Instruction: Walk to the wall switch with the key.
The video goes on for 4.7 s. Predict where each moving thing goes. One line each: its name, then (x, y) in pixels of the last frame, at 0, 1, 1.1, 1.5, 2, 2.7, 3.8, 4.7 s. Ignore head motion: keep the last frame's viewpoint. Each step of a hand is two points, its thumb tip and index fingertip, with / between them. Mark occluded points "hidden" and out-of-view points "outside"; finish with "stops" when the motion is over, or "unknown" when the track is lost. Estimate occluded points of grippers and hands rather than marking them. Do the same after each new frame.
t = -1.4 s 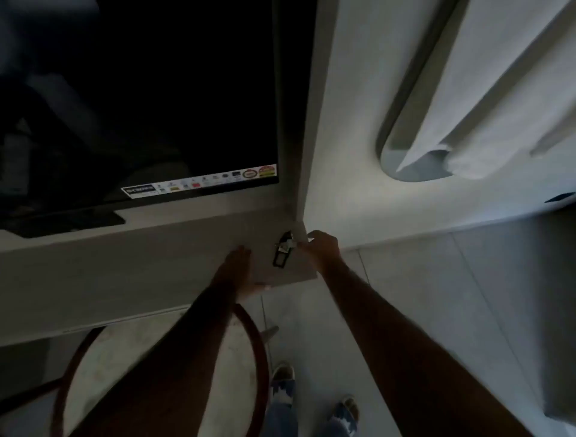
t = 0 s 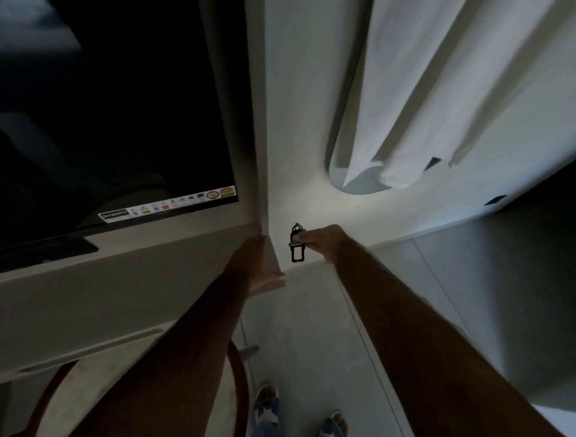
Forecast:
key with black rectangular key tag: (297, 242) outside outside outside outside outside outside outside
left hand: (286, 276)/(262, 232) outside outside outside outside outside outside outside
right hand: (297, 239)/(302, 237) outside outside outside outside outside outside outside

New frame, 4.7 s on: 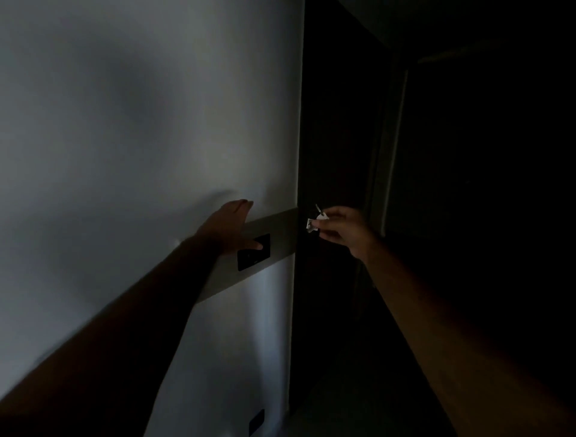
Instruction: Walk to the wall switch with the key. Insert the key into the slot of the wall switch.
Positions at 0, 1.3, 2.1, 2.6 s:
key with black rectangular key tag: (314, 224) (271, 206) (263, 225) (263, 234)
left hand: (261, 246)/(248, 199) (250, 209)/(233, 182) (249, 207)/(227, 183) (250, 209)/(227, 183)
right hand: (315, 224)/(319, 215) (272, 208)/(271, 195) (266, 228)/(262, 217) (267, 236)/(260, 224)

